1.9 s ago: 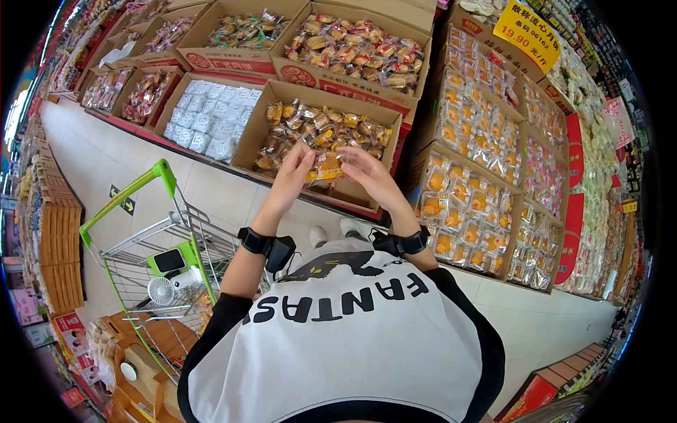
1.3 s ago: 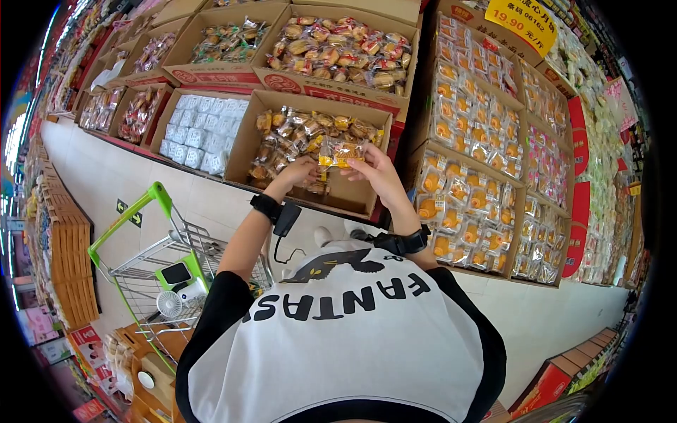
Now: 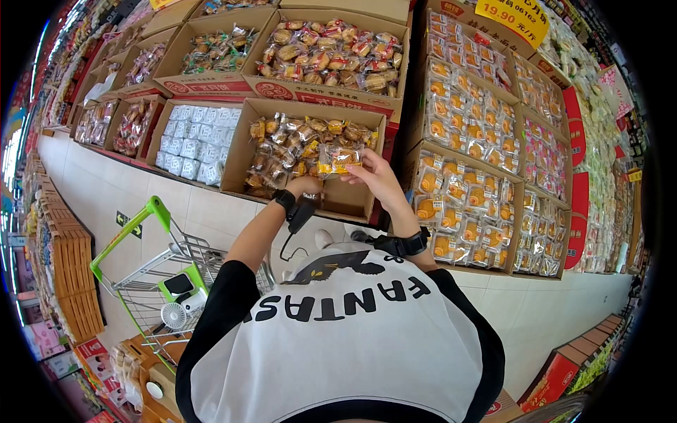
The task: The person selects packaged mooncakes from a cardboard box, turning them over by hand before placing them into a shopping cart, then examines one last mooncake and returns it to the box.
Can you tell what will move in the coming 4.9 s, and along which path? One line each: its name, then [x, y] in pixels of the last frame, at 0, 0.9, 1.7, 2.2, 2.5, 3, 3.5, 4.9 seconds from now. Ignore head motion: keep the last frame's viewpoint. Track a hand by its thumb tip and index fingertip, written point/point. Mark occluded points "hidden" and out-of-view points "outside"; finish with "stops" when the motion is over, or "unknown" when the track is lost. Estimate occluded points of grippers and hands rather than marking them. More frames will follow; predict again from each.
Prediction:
wrapped mooncake with yellow label: [340, 159] [337, 161] [334, 164] [354, 144] [352, 146] [347, 153] [340, 161] [329, 177]
wrapped mooncake with yellow label: [312, 197] [310, 197] [319, 192] [301, 174] [297, 170] [288, 180] [295, 184] [316, 177]
left hand: [323, 188]/[317, 188] [311, 204]/[310, 199] [322, 187]/[318, 192] [290, 163]/[296, 161] [293, 183]/[296, 167] [270, 186]/[283, 167] [273, 185]/[278, 171] [294, 184]/[299, 176]
right hand: [351, 162]/[348, 156] [347, 166]/[347, 158] [345, 167]/[343, 160] [362, 151]/[360, 144] [363, 152]/[362, 146] unknown

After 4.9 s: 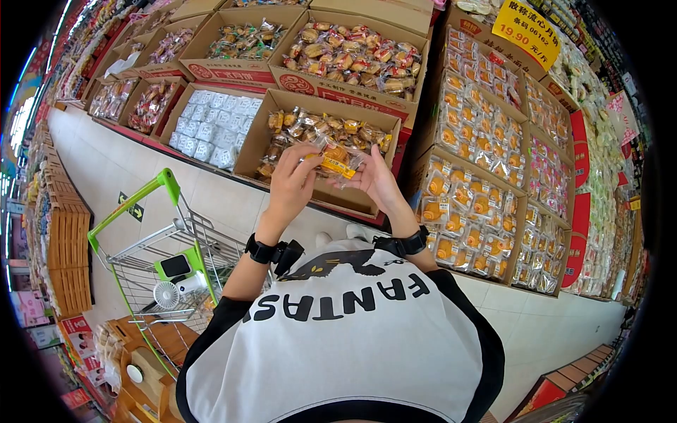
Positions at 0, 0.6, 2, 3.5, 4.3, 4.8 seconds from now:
wrapped mooncake with yellow label: [345, 165] [344, 165] [211, 243] hidden hidden hidden
wrapped mooncake with yellow label: [334, 161] [331, 168] [219, 254] hidden hidden hidden
left hand: [312, 166]/[319, 157] [328, 185]/[324, 162] [229, 263]/[204, 246] [212, 357]/[209, 355] [199, 272]/[199, 267] [237, 223]/[236, 215]
right hand: [370, 143]/[341, 146] [339, 182]/[340, 148] [226, 262]/[206, 234] [216, 331]/[209, 332] [224, 263]/[212, 261] [256, 215]/[246, 204]

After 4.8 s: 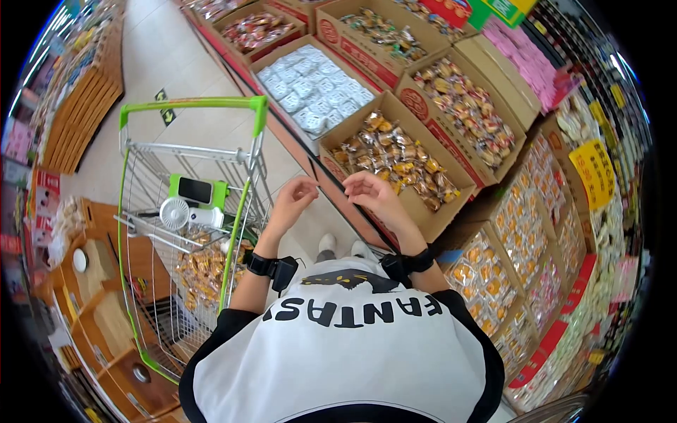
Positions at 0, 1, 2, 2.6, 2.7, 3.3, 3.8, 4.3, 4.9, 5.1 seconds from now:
wrapped mooncake with yellow label: hidden hidden [356, 183] [348, 184] [349, 183] [352, 181] [370, 180] [421, 173] [433, 183] [429, 186]
left hand: [314, 192]/[317, 184] [381, 152]/[385, 150] [358, 175]/[354, 173] [346, 171]/[345, 165] [346, 171]/[344, 166] [350, 169]/[346, 166] [366, 172]/[365, 173] [402, 167]/[411, 166] [394, 179]/[406, 169] [393, 180]/[403, 171]
right hand: [352, 198]/[347, 183] [436, 198]/[436, 182] [441, 192]/[442, 180] [440, 194]/[438, 184] [440, 194]/[437, 185] [435, 196]/[431, 187] [423, 197]/[420, 189] [429, 185]/[414, 188] [442, 190]/[451, 164] [431, 199]/[445, 166]

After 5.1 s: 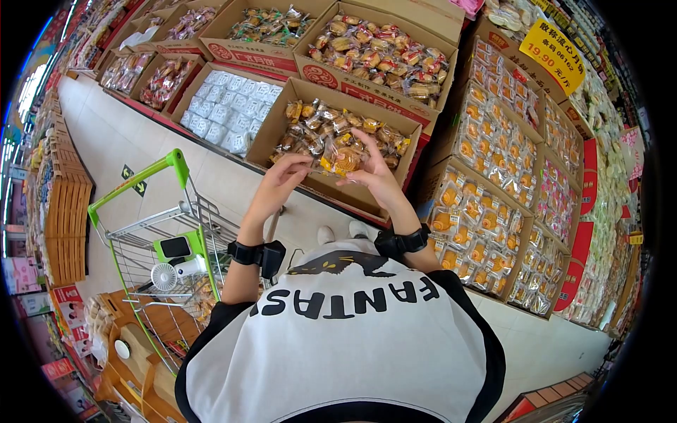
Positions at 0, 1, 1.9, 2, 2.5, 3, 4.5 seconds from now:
wrapped mooncake with yellow label: [342, 159] [349, 161] [355, 160] [355, 159] [357, 160] [351, 161] [339, 173]
wrapped mooncake with yellow label: hidden hidden hidden hidden [292, 165] [299, 138] [315, 181]
left hand: [304, 171]/[311, 157] [286, 156]/[281, 157] [292, 178]/[284, 168] [293, 178]/[285, 169] [292, 176]/[284, 166] [304, 142]/[289, 129] [315, 188]/[319, 168]
right hand: [350, 171]/[353, 129] [351, 167]/[348, 146] [355, 165]/[353, 145] [356, 165]/[354, 145] [357, 165]/[355, 145] [352, 167]/[350, 146] [351, 158]/[332, 151]

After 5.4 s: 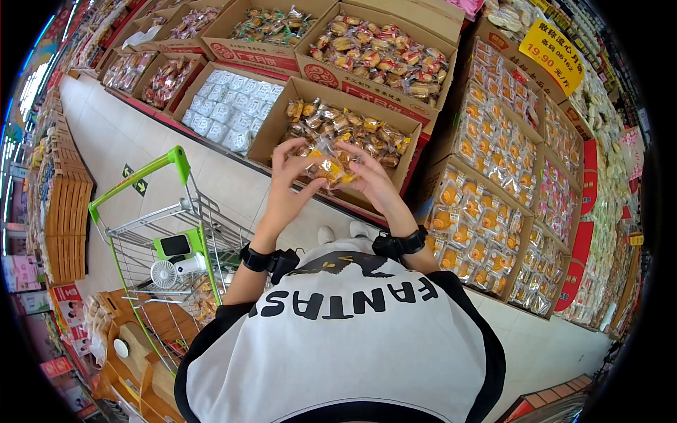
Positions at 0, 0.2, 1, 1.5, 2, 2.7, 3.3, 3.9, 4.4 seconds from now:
wrapped mooncake with yellow label: [338, 169] [340, 176] [333, 176] [319, 177] [262, 205] [206, 291] [187, 336] hidden hidden
wrapped mooncake with yellow label: [319, 166] [319, 173] [322, 178] [318, 190] [261, 216] [209, 298] [191, 344] hidden hidden
left hand: [322, 179]/[328, 161] [317, 172]/[302, 137] [313, 169]/[304, 134] [307, 200]/[304, 164] [261, 225]/[250, 199] [210, 307]/[205, 302] [197, 359]/[197, 351] [202, 303]/[202, 296] [224, 254]/[225, 246]
right hand: [352, 159]/[342, 141] [344, 166]/[332, 152] [332, 192]/[328, 155] [323, 204]/[317, 162] [267, 227]/[252, 194] [208, 301]/[195, 280] [201, 335]/[180, 320] [220, 303]/[217, 302] [231, 252]/[223, 249]

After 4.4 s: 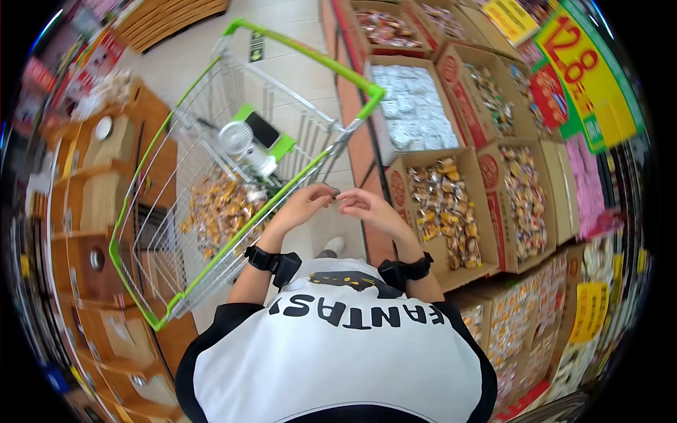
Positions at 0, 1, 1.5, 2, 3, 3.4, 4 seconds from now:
wrapped mooncake with yellow label: hidden hidden hidden hidden hidden [455, 239] [488, 251]
left hand: [329, 198]/[333, 193] [432, 228]/[444, 228] [441, 235]/[448, 234] [422, 238]/[426, 236] [426, 240]/[431, 237] [451, 243]/[460, 242] [473, 253]/[495, 245]
right hand: [346, 208]/[339, 197] [458, 248]/[463, 237] [477, 258]/[479, 251] [483, 259]/[482, 252] [481, 258]/[480, 251] [479, 259]/[480, 253] [476, 253]/[490, 243]

